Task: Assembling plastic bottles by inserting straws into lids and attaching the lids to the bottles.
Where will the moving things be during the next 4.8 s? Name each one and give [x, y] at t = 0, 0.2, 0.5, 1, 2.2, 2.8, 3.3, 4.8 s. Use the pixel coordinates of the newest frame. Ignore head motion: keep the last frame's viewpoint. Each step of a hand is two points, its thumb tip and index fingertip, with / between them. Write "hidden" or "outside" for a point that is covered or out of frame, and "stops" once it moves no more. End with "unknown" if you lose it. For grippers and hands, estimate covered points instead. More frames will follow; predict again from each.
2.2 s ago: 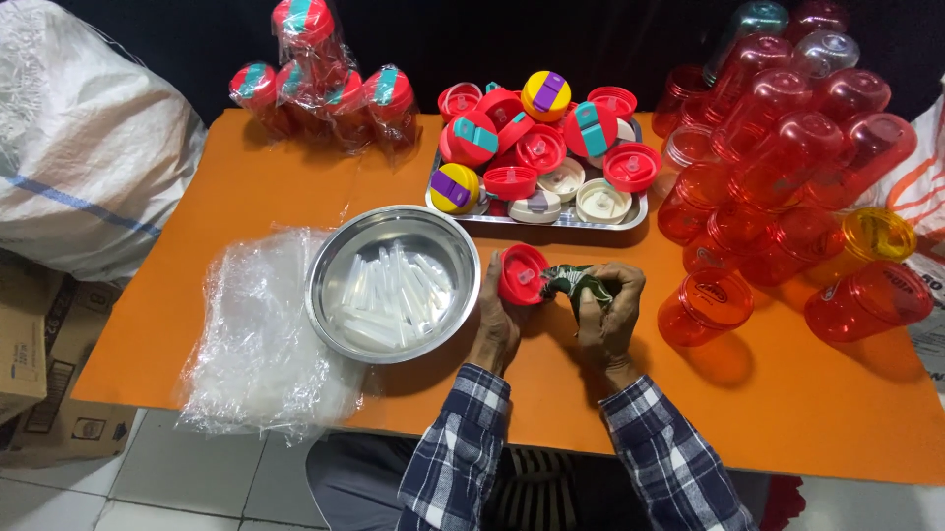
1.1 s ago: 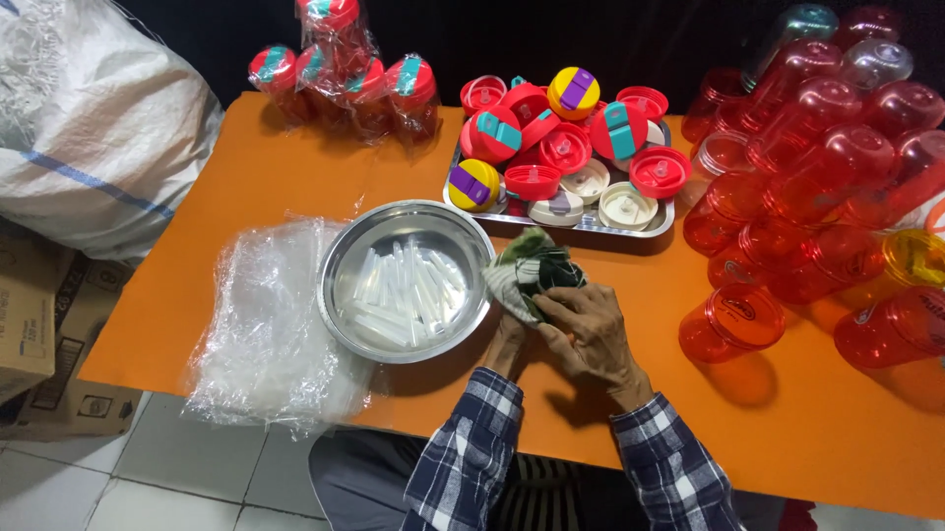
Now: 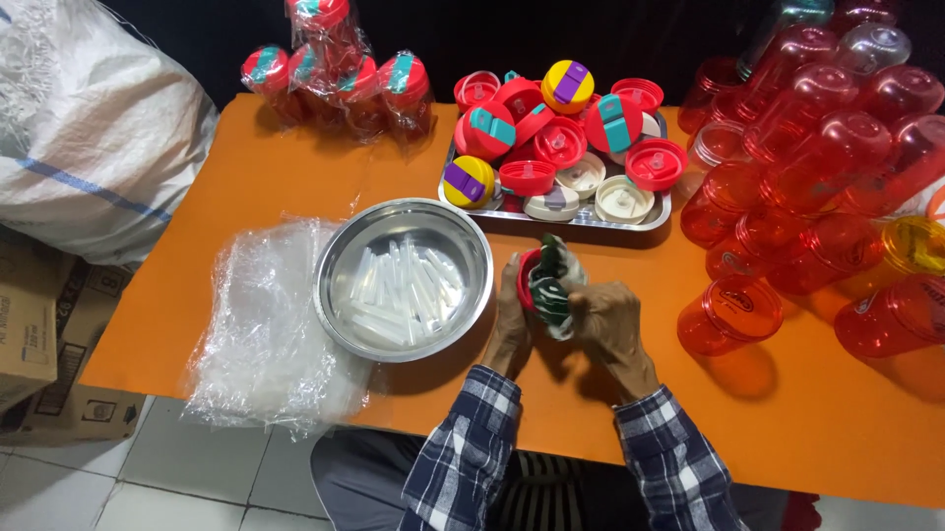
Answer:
red lid with teal flip top: [530, 280] [530, 266] [538, 266] [538, 272] [541, 263] [539, 278] [538, 290] [531, 273]
green and white patterned cloth: [555, 286] [544, 286] [553, 285] [555, 280] [545, 286] [532, 290] [563, 270] [545, 277]
left hand: [509, 256]/[543, 253] [505, 246]/[553, 245] [522, 250]/[564, 260] [519, 257]/[550, 261] [525, 255]/[542, 260] [524, 259]/[561, 281] [503, 254]/[549, 259] [513, 251]/[544, 257]
right hand: [571, 303]/[569, 313] [562, 325]/[570, 333] [573, 287]/[582, 322] [567, 298]/[569, 313] [538, 297]/[557, 270] [523, 296]/[533, 294] [578, 292]/[566, 278] [547, 290]/[547, 272]

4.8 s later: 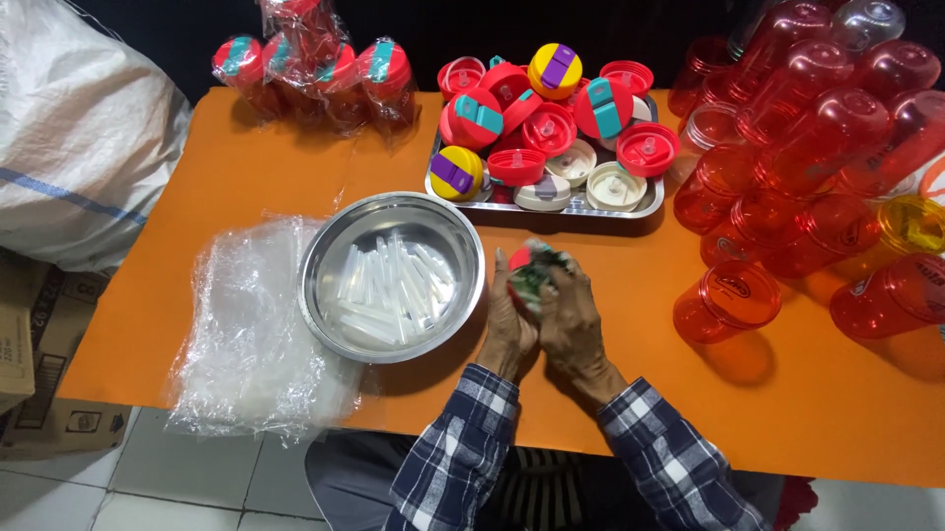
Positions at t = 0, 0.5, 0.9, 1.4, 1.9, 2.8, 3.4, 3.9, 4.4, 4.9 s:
red lid with teal flip top: [524, 268] [557, 299] [530, 277] [547, 288] [551, 292] [568, 301] [578, 314] [558, 317] stops
green and white patterned cloth: [539, 274] [573, 246] [568, 260] [578, 262] [580, 312] [731, 393] [755, 391] [760, 409] stops
left hand: [505, 247]/[536, 252] [525, 248]/[569, 292] [498, 250]/[533, 256] [557, 260]/[558, 251] [537, 262]/[555, 251] [601, 310]/[574, 265] [610, 341]/[583, 285] [474, 335]/[482, 312] [416, 350]/[413, 314] [454, 313]/[448, 297]
right hand: [542, 286]/[540, 268] [582, 251]/[573, 244] [569, 284]/[572, 259] [572, 276]/[589, 246] [582, 335]/[576, 310] [712, 405]/[770, 377] [699, 390]/[721, 375] [503, 326]/[494, 316] [429, 302]/[433, 280] [447, 260]/[447, 249]

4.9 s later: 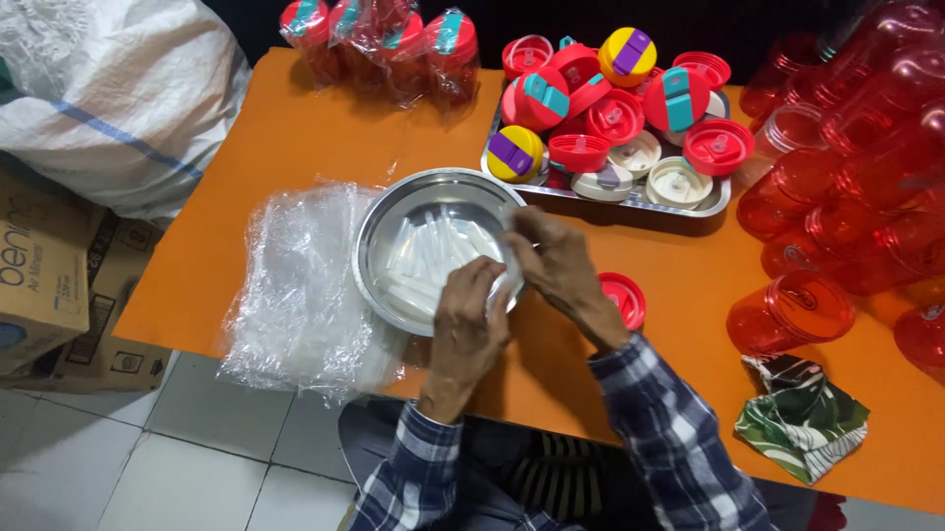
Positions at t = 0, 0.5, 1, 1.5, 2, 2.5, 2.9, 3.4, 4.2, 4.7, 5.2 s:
red lid with teal flip top: [620, 302] [617, 298] [604, 282] stops
translucent plastic straw: [506, 280] [639, 245] [632, 258] [630, 263] stops
left hand: [509, 287]/[504, 271] [638, 333]/[603, 273] [617, 290]/[605, 267] [614, 286]/[613, 272] [612, 286]/[611, 270] [614, 285]/[615, 274] [614, 286]/[619, 277] [612, 285]/[614, 276] [618, 281]/[618, 281] [613, 279]/[614, 279] [615, 280]/[614, 266]
right hand: [506, 234]/[507, 223] [631, 249]/[634, 235] [625, 260]/[631, 243] [624, 267]/[625, 251] [626, 265]/[624, 253] [618, 268]/[619, 261] [618, 268]/[622, 267] [616, 269]/[622, 237] [613, 268]/[615, 265] stops

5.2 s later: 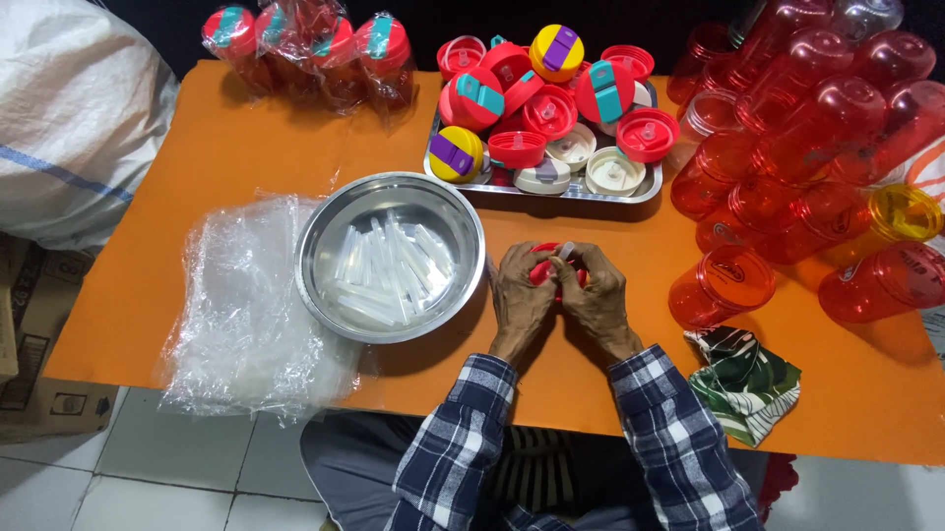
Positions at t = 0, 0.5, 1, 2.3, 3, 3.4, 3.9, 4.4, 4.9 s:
red lid with teal flip top: [552, 268] [558, 270] [552, 273] [542, 298] [532, 321] [535, 323] [530, 318] [536, 318] [529, 313]
green and white patterned cloth: [744, 383] [744, 383] [744, 383] [641, 384] [579, 285] [570, 293] [635, 275] [615, 291] [612, 296]
translucent plastic straw: [564, 254] [558, 259] [567, 252] [571, 265] [562, 308] [569, 284] [572, 293] [568, 297] [569, 287]
left hand: [561, 270]/[559, 256] [580, 304]/[533, 240] [576, 303]/[537, 248] [565, 311]/[531, 273] [578, 355]/[510, 280] [582, 361]/[512, 279] [550, 340]/[509, 279] [500, 298]/[535, 293] [531, 311]/[514, 283]
right hand: [555, 259]/[563, 255] [596, 246]/[582, 233] [573, 257]/[567, 247] [652, 409]/[645, 373] [614, 297]/[592, 266] [607, 312]/[584, 286] [627, 270]/[635, 253] [599, 285]/[593, 287] [600, 271]/[596, 280]

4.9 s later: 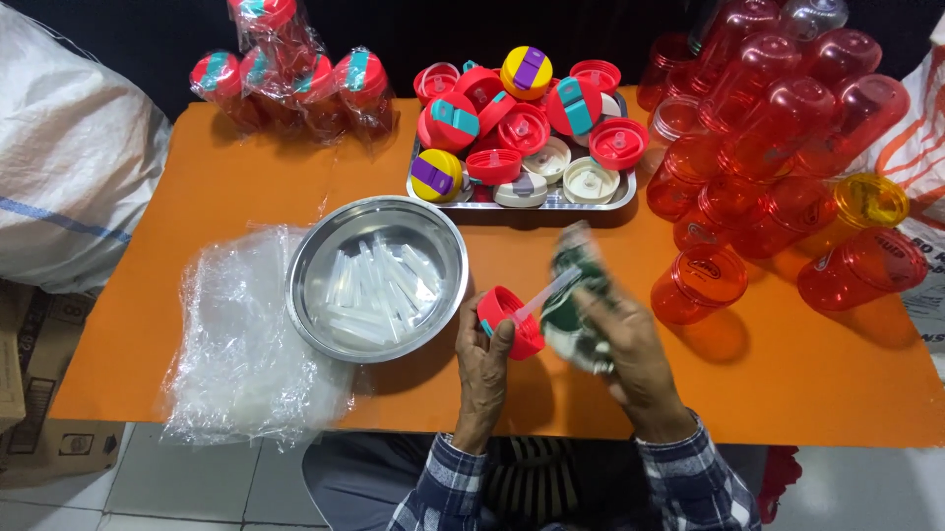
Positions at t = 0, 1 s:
green and white patterned cloth: [577, 301] [546, 291]
translucent plastic straw: [546, 295] [524, 310]
left hand: [509, 322]/[495, 295] [474, 306]/[512, 302]
right hand: [568, 278]/[566, 287] [568, 311]/[539, 290]

